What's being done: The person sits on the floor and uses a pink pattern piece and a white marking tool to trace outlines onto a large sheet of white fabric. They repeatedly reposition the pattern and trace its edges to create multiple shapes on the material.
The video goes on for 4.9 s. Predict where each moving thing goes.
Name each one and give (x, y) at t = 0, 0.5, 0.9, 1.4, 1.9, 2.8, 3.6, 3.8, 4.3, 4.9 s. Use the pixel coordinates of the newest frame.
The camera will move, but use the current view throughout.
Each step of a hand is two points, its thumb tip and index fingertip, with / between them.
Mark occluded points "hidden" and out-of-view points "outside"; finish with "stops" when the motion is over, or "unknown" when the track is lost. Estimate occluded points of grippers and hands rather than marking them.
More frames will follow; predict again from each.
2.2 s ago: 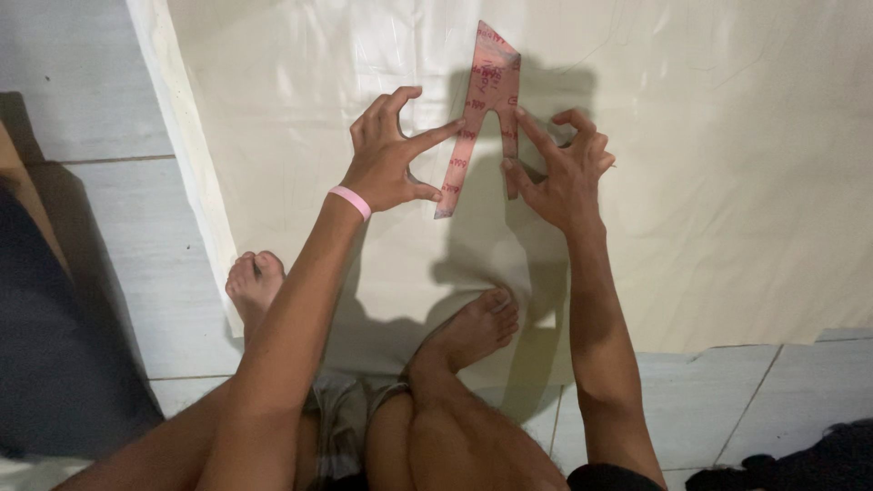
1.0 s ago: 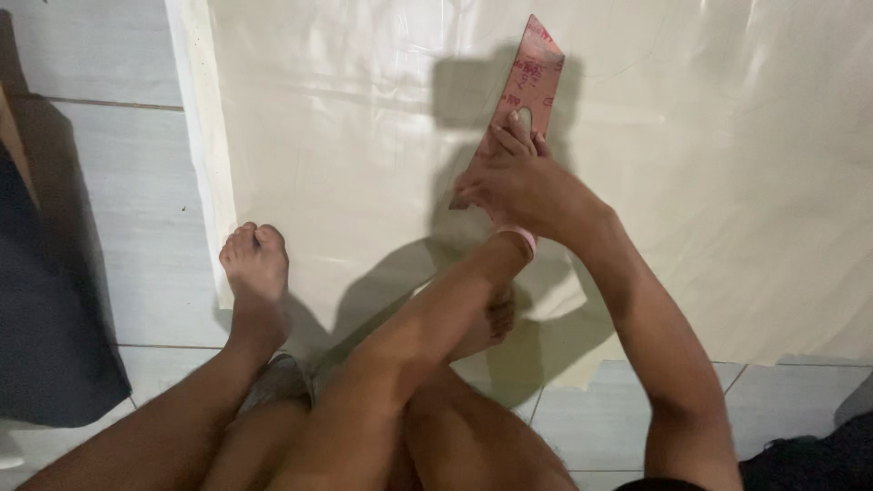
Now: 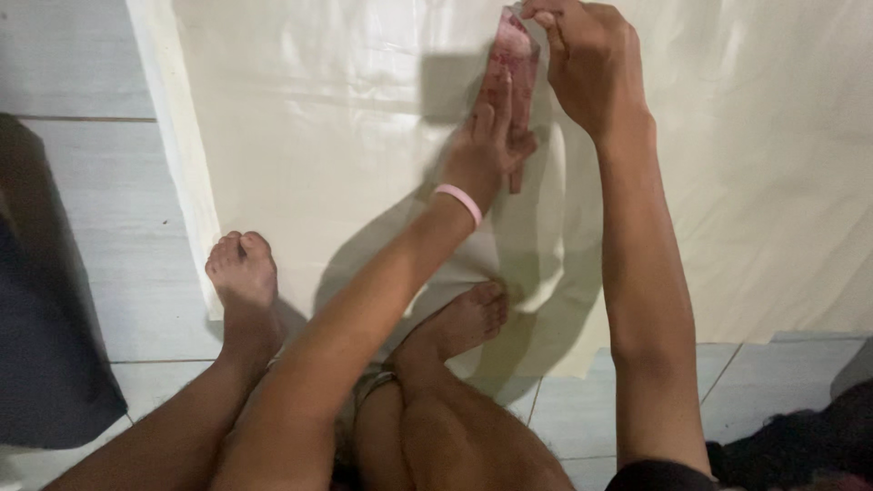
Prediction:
pink V-shaped pattern piece: (513, 71) (510, 87) (509, 89) (506, 86) (507, 87) (508, 88) (503, 203) (548, 198) (544, 185) (540, 182)
thin marking tool: (520, 10) (493, 92) (476, 147) (457, 205) (522, 164) (527, 164) (598, 177) (615, 180) (656, 187) (654, 188)
left hand: (516, 152)/(537, 125) (457, 167)/(506, 162) (447, 169)/(506, 163) (442, 174)/(505, 124) (440, 174)/(516, 137) (446, 170)/(513, 143) (489, 150)/(490, 147) (533, 184)/(518, 140) (518, 218)/(528, 134) (518, 220)/(527, 132)
right hand: (551, 18)/(540, 16) (557, 141)/(541, 128) (506, 242)/(488, 228) (495, 219)/(476, 214) (540, 185)/(527, 171) (557, 187)/(544, 174) (577, 211)/(601, 181) (549, 198)/(604, 136) (543, 182)/(606, 118) (538, 182)/(602, 118)

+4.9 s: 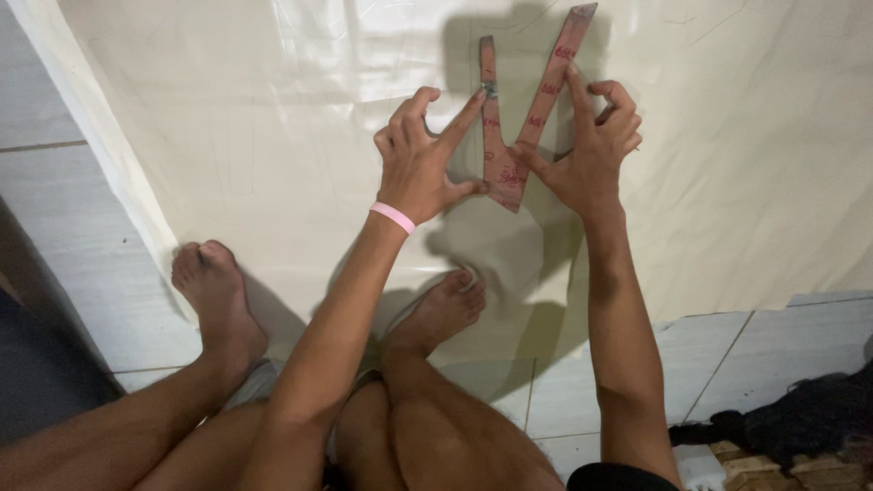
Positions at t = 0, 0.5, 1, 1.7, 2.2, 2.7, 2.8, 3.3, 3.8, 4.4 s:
pink V-shaped pattern piece: (507, 155) (509, 153) (517, 154) (547, 100) (538, 113) (519, 151) (516, 151) (522, 143) stops
thin marking tool: (636, 149) (638, 150) (638, 148) hidden hidden (501, 33) (510, 30) (558, 15) (607, 0) (493, 210)
left hand: (489, 199)/(483, 101) (489, 198)/(483, 98) (501, 172)/(494, 116) (511, 173)/(529, 129) (520, 169)/(533, 113) (495, 158)/(500, 107) (491, 174)/(494, 107) (492, 156)/(536, 79) (500, 145)/(540, 75) (497, 136)/(540, 76)
right hand: (509, 155)/(570, 75) (506, 153)/(570, 72) (517, 148)/(578, 73) (514, 190)/(505, 192) (539, 39)/(521, 43) (544, 52)/(526, 49) (541, 87)/(518, 83) (609, 16)/(591, 28) (646, 7)/(630, 15) (525, 232)/(510, 226)

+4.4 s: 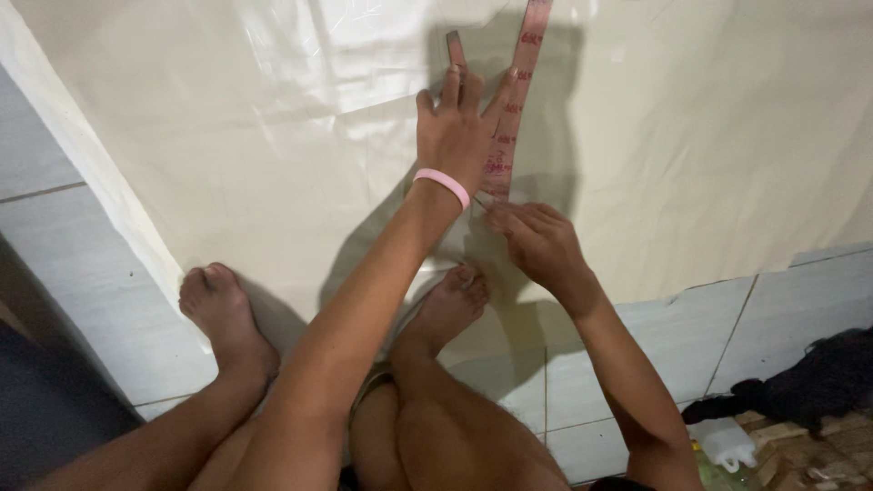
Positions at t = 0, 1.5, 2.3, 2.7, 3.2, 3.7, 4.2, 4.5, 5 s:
pink V-shaped pattern piece: (506, 138) (550, 75) (569, 86) (569, 86) (569, 86) (580, 49) (548, 33) (558, 43) (555, 46)
left hand: (478, 131)/(512, 68) (516, 88)/(500, 60) (471, 212)/(435, 191) (750, 306)/(771, 237) (572, 227)/(534, 186) (509, 174)/(487, 137) (504, 137)/(508, 46) (506, 162)/(519, 70) (503, 167)/(521, 80)
right hand: (516, 220)/(501, 217) (651, 291)/(658, 283) (626, 283)/(635, 271) (642, 280)/(653, 268) (687, 223)/(705, 198) (576, 118)/(596, 55) (561, 114)/(573, 68) (565, 122)/(576, 79) (567, 122)/(577, 78)

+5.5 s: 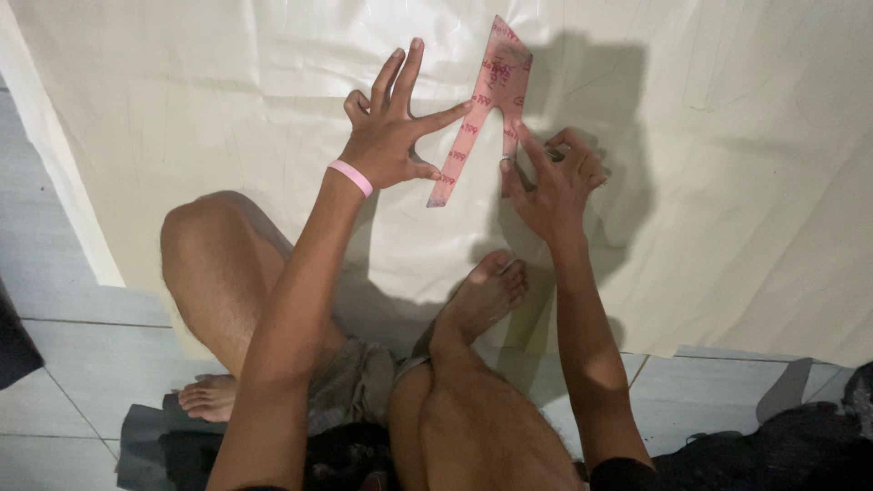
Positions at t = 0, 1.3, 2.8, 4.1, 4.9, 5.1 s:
thin marking tool: hidden hidden (539, 60) hidden (513, 199) (510, 207)
left hand: (434, 191)/(467, 114) (445, 187)/(514, 124) (481, 169)/(507, 162) (442, 160)/(486, 106) (460, 159)/(503, 154) (465, 159)/(503, 153)
right hand: (505, 166)/(519, 131) (500, 155)/(488, 133) (562, 89)/(550, 76) (485, 172)/(471, 167) (531, 219)/(521, 212) (530, 225)/(521, 217)

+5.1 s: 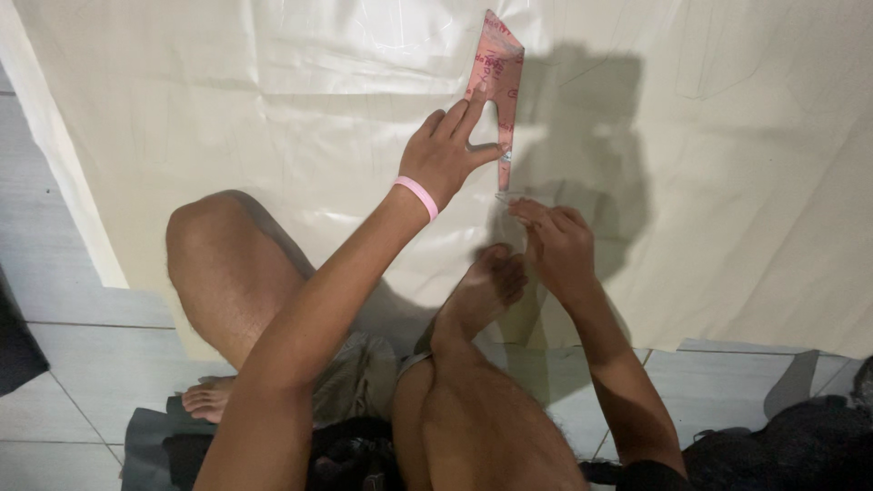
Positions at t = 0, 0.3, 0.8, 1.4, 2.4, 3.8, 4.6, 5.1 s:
pink V-shaped pattern piece: (492, 87) (492, 87) (492, 86) (487, 78) (534, 187) (538, 184) (535, 183) (563, 150)
thin marking tool: (506, 202) (510, 196) (528, 170) (561, 166) hidden hidden hidden (643, 109)
left hand: (462, 156)/(499, 149) (458, 157)/(505, 158) (458, 160)/(505, 166) (463, 157)/(503, 129) (511, 192)/(505, 117) (510, 212)/(520, 120) (507, 208)/(515, 121) (513, 197)/(547, 158)
right hand: (527, 219)/(518, 211) (528, 213)/(519, 204) (551, 190)/(540, 181) (596, 182)/(580, 175) (542, 184)/(596, 123) (542, 178)/(599, 117) (539, 177)/(595, 116) (616, 128)/(623, 111)

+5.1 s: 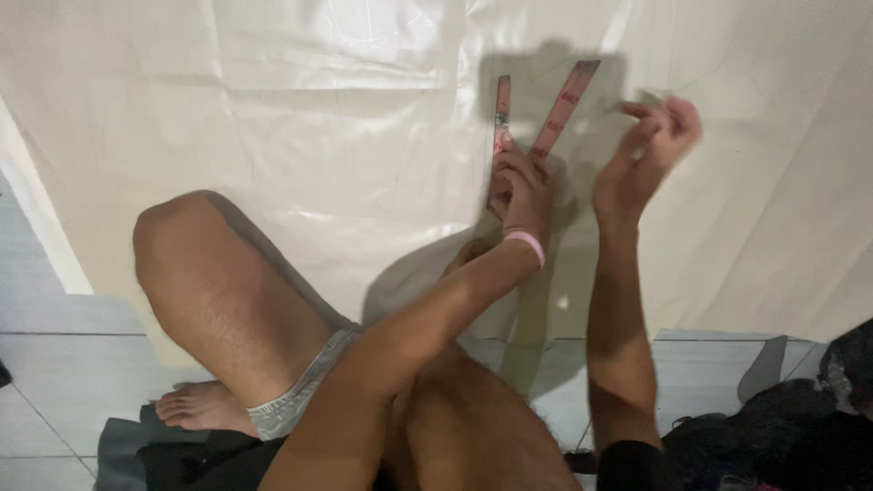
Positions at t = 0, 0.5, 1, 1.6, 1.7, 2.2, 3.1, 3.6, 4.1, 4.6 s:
pink V-shaped pattern piece: (540, 147) (543, 144) (519, 145) (508, 184) (513, 181) (530, 168) (529, 170) (526, 172) (505, 183) (523, 175)
thin marking tool: (617, 108) hidden hidden hidden hidden (608, 67) (512, 245) (524, 239) (508, 130) (613, 228)
left hand: (491, 195)/(524, 156) (487, 207)/(527, 164) (505, 188)/(535, 138) (479, 166)/(491, 139) (479, 168)/(493, 137) (500, 185)/(553, 118) (496, 171)/(545, 118) (487, 169)/(544, 117) (486, 206)/(496, 102) (524, 205)/(515, 154)
right hand: (590, 127)/(597, 109) (498, 211)/(499, 208) (532, 84)/(525, 85) (531, 171)/(521, 158) (541, 197)/(524, 192) (613, 69)/(603, 73) (525, 264)/(518, 253) (538, 255)/(533, 247) (528, 151)/(521, 140) (632, 225)/(617, 221)

